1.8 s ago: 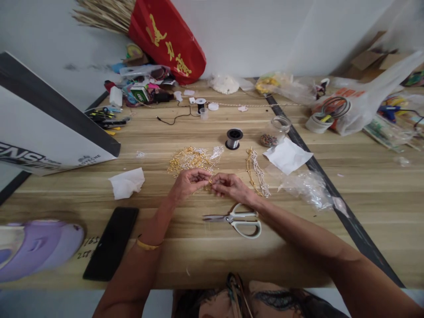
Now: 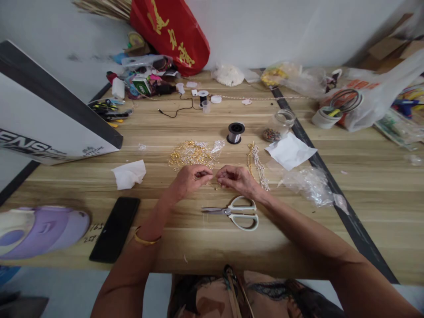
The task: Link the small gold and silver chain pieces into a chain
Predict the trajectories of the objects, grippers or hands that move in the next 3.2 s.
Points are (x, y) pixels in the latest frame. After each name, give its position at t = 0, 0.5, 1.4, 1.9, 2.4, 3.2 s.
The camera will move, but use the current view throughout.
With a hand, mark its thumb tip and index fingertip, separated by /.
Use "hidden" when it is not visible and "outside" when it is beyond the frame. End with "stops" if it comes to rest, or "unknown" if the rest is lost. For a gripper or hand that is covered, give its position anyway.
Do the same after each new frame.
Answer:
thin gold and silver chain strand: (216, 182) (205, 182) (211, 183) (194, 183) (175, 192) (176, 198)
left hand: (213, 178)/(215, 177) (177, 183)/(181, 181) (192, 186)/(191, 189) (172, 181)/(170, 181) (155, 198)/(158, 195) (192, 211)/(190, 209)
right hand: (218, 181)/(217, 180) (232, 168)/(226, 166) (233, 172)/(226, 171) (222, 177)/(214, 173) (185, 173)/(178, 175) (189, 202)/(192, 195)

